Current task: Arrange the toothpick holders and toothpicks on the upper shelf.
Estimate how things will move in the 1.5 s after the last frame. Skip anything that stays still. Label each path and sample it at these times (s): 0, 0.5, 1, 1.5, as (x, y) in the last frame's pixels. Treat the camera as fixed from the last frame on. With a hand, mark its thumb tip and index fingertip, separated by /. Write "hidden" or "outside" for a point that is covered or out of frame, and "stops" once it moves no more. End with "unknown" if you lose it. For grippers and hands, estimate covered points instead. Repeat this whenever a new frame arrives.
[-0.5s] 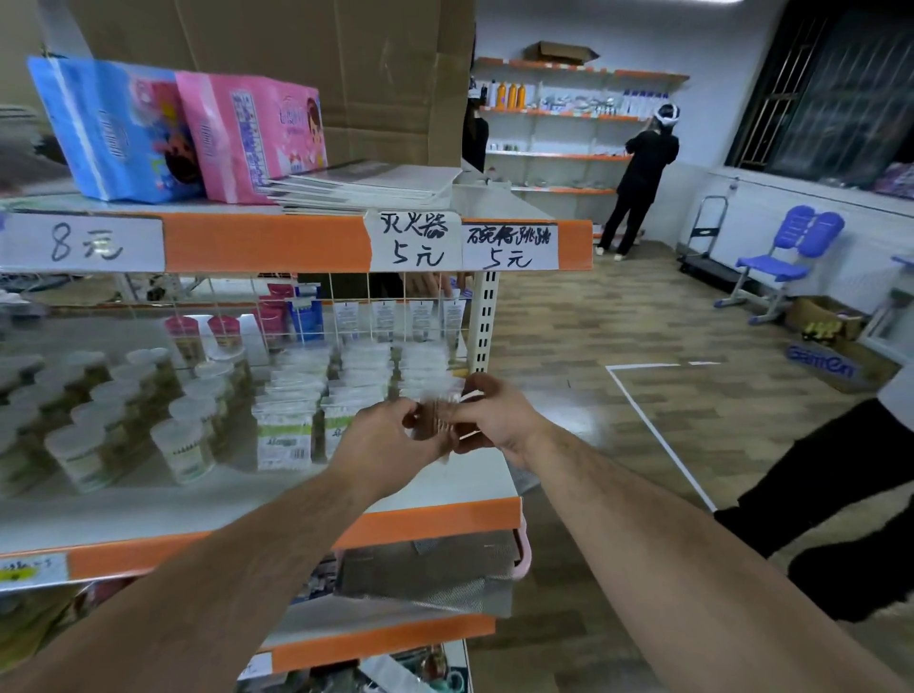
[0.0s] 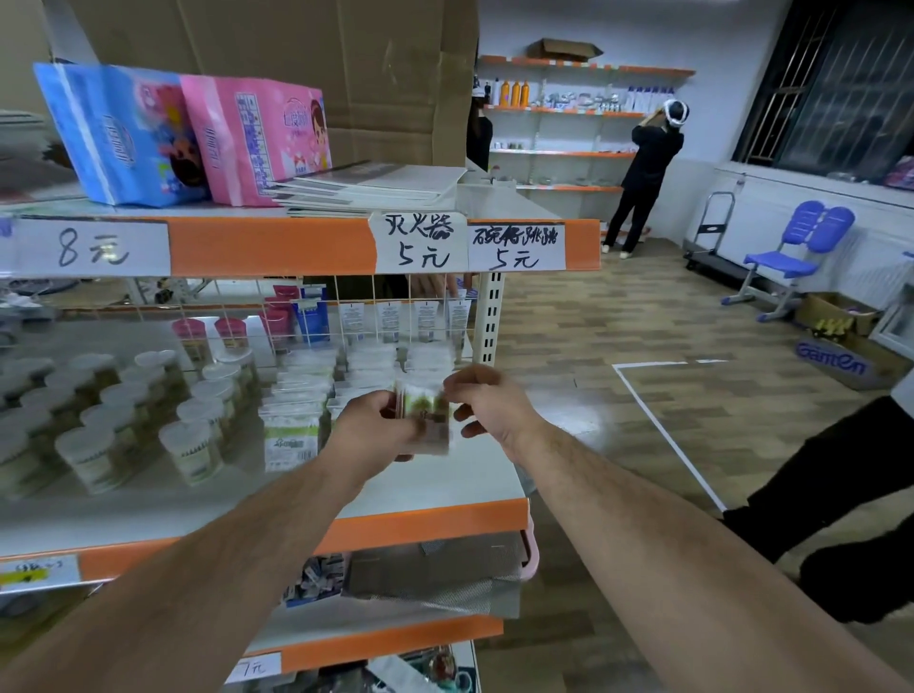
clear toothpick packet with green label: (424, 417) (417, 416) (450, 444) (424, 434)
left hand: (426, 420)/(421, 415) (393, 414)/(395, 403) (361, 405)/(350, 353) (344, 423)/(327, 369)
right hand: (444, 393)/(443, 387) (438, 424)/(450, 409) (480, 431)/(474, 442) (456, 414)/(444, 416)

